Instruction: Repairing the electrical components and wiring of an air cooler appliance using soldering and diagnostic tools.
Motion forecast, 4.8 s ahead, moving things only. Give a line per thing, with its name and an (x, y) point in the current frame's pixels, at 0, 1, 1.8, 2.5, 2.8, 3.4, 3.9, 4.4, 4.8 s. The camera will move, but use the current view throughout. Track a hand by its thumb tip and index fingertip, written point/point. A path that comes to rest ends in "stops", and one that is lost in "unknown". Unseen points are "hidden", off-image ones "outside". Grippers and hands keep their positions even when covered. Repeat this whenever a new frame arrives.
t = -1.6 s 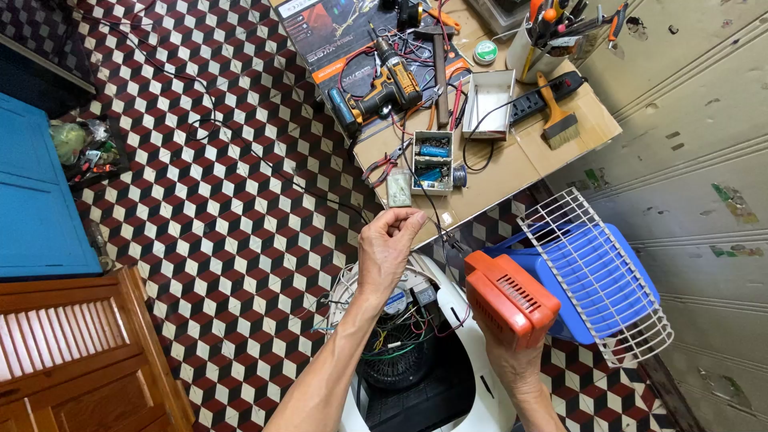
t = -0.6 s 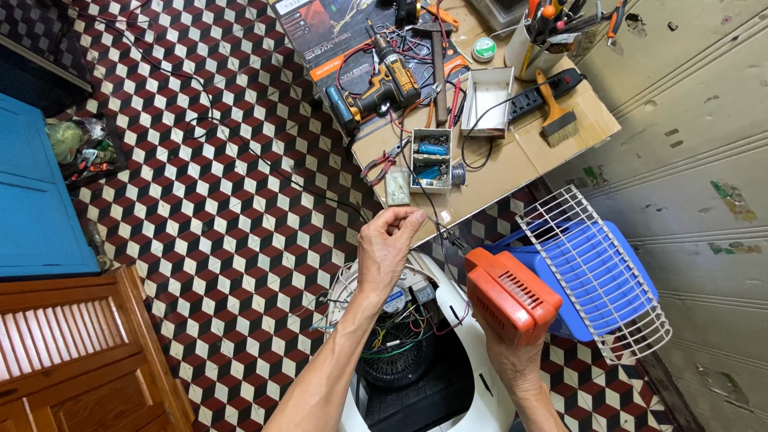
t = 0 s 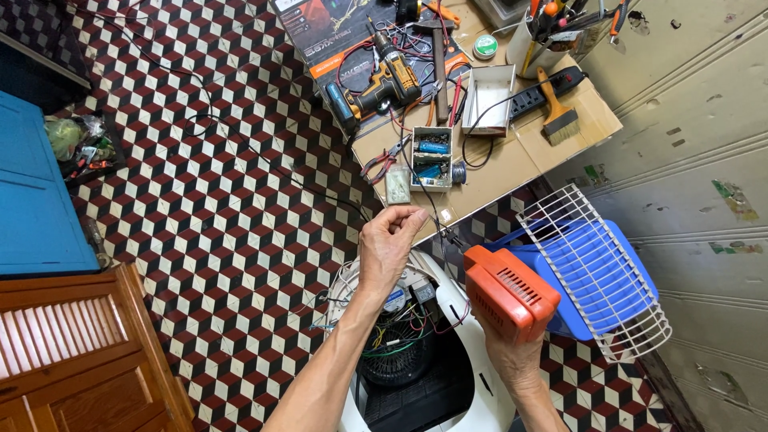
orange soldering gun: (509, 292) (509, 289) (515, 282) (548, 280) (552, 268) (527, 254) (532, 272) (548, 289) (554, 292)
thin solder wire strand: (433, 218) (431, 220) (409, 217) (415, 203) (419, 204) (423, 212) hidden hidden hidden
small clear flux box: (397, 186) (397, 186) (397, 186) (397, 186) (397, 186) (398, 142) (379, 158) stops
red-handled cutting pliers: (383, 161) (383, 161) (383, 161) (383, 161) (383, 161) (374, 125) (357, 142) stops
left hand: (424, 216)/(422, 213) (424, 217)/(421, 214) (395, 196)/(397, 203) (395, 208)/(396, 202) (395, 210)/(389, 210) (390, 165)/(395, 161) (367, 220)/(370, 212) (362, 264)/(362, 252) (364, 355)/(365, 344)
right hand: (473, 304)/(488, 279) (468, 305)/(486, 280) (478, 300)/(501, 272) (508, 295)/(524, 273) (508, 288)/(532, 260) (494, 276)/(516, 252) (499, 295)/(511, 269) (511, 314)/(512, 288) (521, 315)/(511, 297)

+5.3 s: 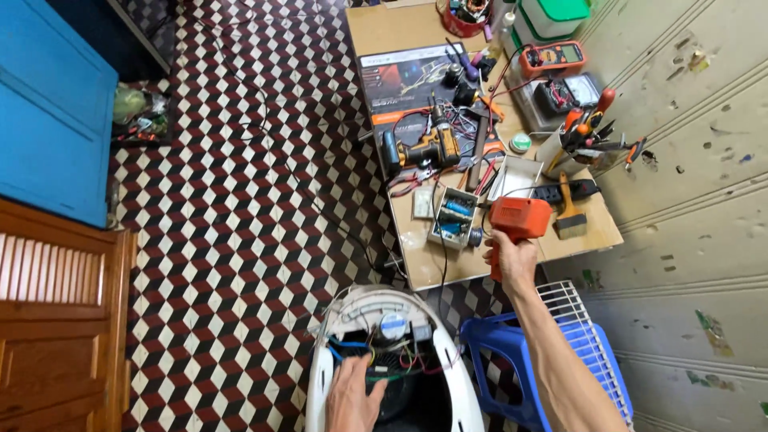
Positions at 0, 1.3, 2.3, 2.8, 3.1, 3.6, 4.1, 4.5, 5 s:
orange soldering gun: (518, 220) (507, 207) (520, 312) (474, 349) (481, 356) (476, 362) (469, 370) stops
air cooler's bunch of internal wires: (390, 354) (378, 362) (364, 339) (384, 327) (384, 329) stops
left hand: (382, 383)/(367, 354) (365, 378)/(354, 364) (369, 352)/(350, 331) (378, 319)/(370, 310) (378, 323)/(375, 320) (378, 329)/(374, 326) (379, 331)/(378, 327) (383, 335)/(379, 336) (383, 336)/(378, 336)
right hand: (496, 232)/(493, 235) (484, 218)/(482, 231) (485, 331)/(492, 307) (449, 374)/(448, 358) (452, 376)/(449, 366) (449, 389)/(459, 373) (454, 393)/(456, 376) (447, 394)/(454, 371) (447, 388)/(452, 370)

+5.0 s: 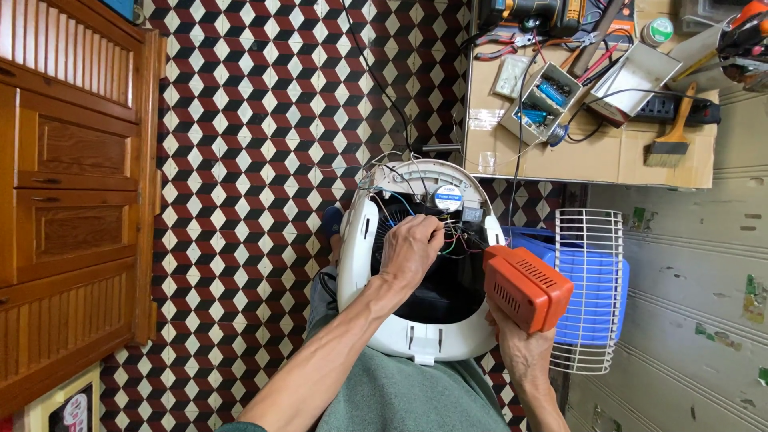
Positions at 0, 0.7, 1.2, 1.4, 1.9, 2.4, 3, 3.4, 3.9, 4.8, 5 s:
orange soldering gun: (526, 288) (525, 288) (527, 290) (526, 289) (527, 289) (527, 289) (531, 290) (531, 291) (529, 292) (576, 305) (652, 325)
air cooler's bunch of internal wires: (448, 229) (447, 230) (448, 231) (448, 231) (449, 230) (449, 231) (451, 231) (450, 231) (452, 231) (451, 239) (460, 243)
left hand: (442, 233)/(437, 232) (441, 235)/(438, 232) (441, 236)/(438, 234) (443, 238)/(438, 234) (442, 239)/(438, 235) (443, 237)/(439, 234) (444, 238)/(440, 234) (444, 238)/(441, 234) (446, 238)/(442, 233) (447, 237)/(442, 232) (454, 244)/(450, 237)
right hand: (494, 301)/(503, 287) (494, 303)/(503, 287) (495, 302)/(504, 288) (494, 303)/(499, 292) (495, 305)/(499, 293) (493, 304)/(496, 296) (495, 305)/(501, 294) (496, 305)/(500, 295) (494, 307)/(501, 295) (528, 309)/(534, 294) (578, 313)/(602, 293)

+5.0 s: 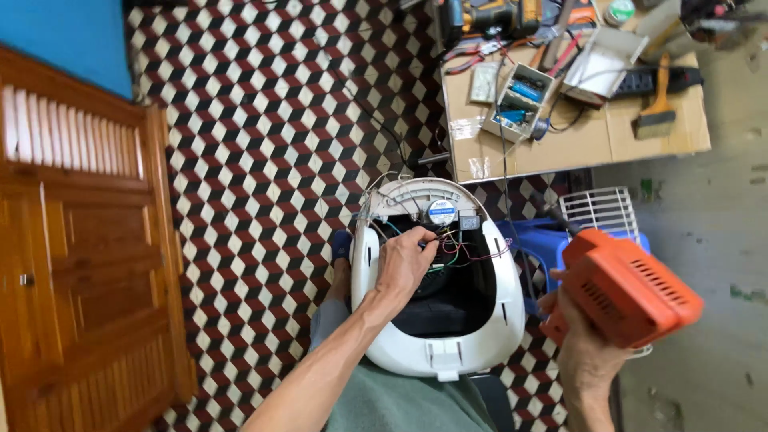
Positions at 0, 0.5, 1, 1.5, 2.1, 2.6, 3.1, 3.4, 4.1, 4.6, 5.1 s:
orange soldering gun: (624, 288) (625, 243) (596, 199) (571, 193) (579, 161) (559, 150) (522, 165) (503, 173) (495, 177) stops
thin solder wire strand: hidden hidden hidden hidden (446, 172) (530, 79) (534, 65) (532, 63) (528, 66) stops
air cooler's bunch of internal wires: (440, 244) (435, 234) (430, 211) (430, 211) (430, 211) (430, 211) hidden hidden hidden hidden hidden
left hand: (435, 246)/(431, 240) (421, 235)/(429, 216) (430, 129)/(427, 133) (437, 136)/(439, 141) (439, 136)/(443, 139) (514, 63)/(514, 80) (523, 48)/(523, 61) stops
right hand: (558, 290)/(576, 267) (562, 225)/(582, 211) (537, 183)/(553, 175) (527, 171)/(563, 177) (537, 141)/(555, 144) (524, 128)/(533, 131) (486, 144)/(498, 146) (460, 157)/(507, 168) (451, 165)/(497, 168) (456, 158)/(498, 162) (456, 159)/(498, 167)

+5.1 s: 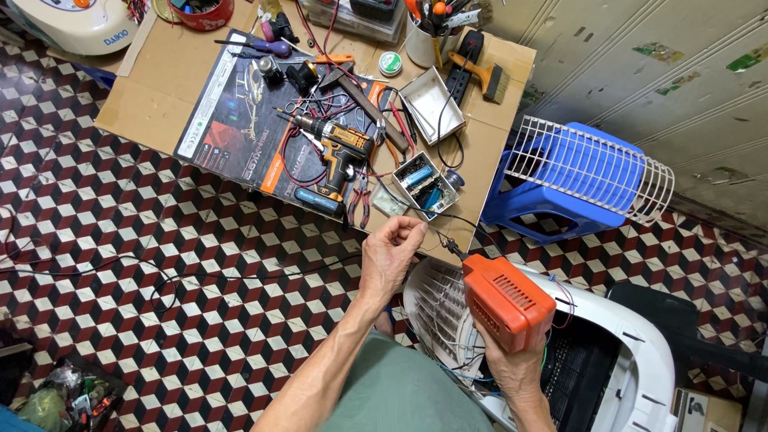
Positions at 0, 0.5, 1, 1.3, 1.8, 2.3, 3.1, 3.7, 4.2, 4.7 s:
orange soldering gun: (508, 301) (507, 301) (508, 300) (510, 301) (510, 299) (512, 298) (512, 282) (458, 180) stops
thin solder wire strand: (433, 229) (434, 229) (435, 230) (436, 229) (436, 228) (437, 227) (427, 243) (384, 239) stops
left hand: (422, 228)/(423, 226) (423, 229)/(424, 227) (425, 230)/(428, 229) (427, 230)/(428, 230) (427, 229)/(427, 228) (429, 228)/(428, 229) (410, 213)/(414, 211) (339, 219)/(336, 212) (344, 223)/(342, 217) (346, 226)/(344, 220)
right hand: (473, 322)/(502, 295) (472, 323)/(500, 295) (473, 322)/(498, 295) (474, 322)/(499, 294) (475, 321)/(504, 293) (476, 318)/(500, 290) (474, 299)/(484, 280) (432, 192)/(431, 195) stops

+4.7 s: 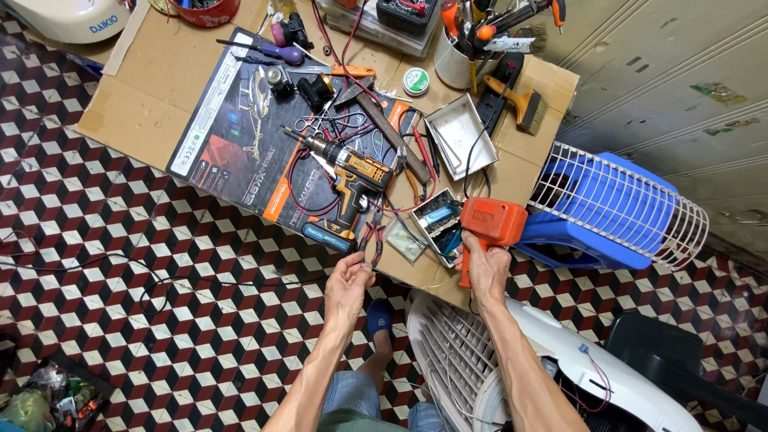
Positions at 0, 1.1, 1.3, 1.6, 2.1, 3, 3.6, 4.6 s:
orange soldering gun: (492, 223) (495, 221) (495, 221) (491, 219) (500, 217) (527, 258) (596, 411) (574, 413)
thin solder wire strand: (408, 284) (410, 285) (410, 285) (410, 285) (412, 285) (422, 293) (488, 287) (522, 306)
left hand: (367, 266)/(364, 255) (366, 268)/(365, 256) (366, 270)/(366, 257) (366, 271)/(366, 259) (367, 270)/(367, 259) (369, 264)/(372, 259) (455, 298)/(458, 286) (509, 309)/(505, 305)
right hand: (465, 235)/(462, 240) (470, 231)/(466, 235) (470, 232)/(467, 238) (468, 231)/(463, 238) (474, 227)/(471, 231) (498, 265)/(491, 257) (544, 398)/(552, 378) (540, 411)/(543, 398)

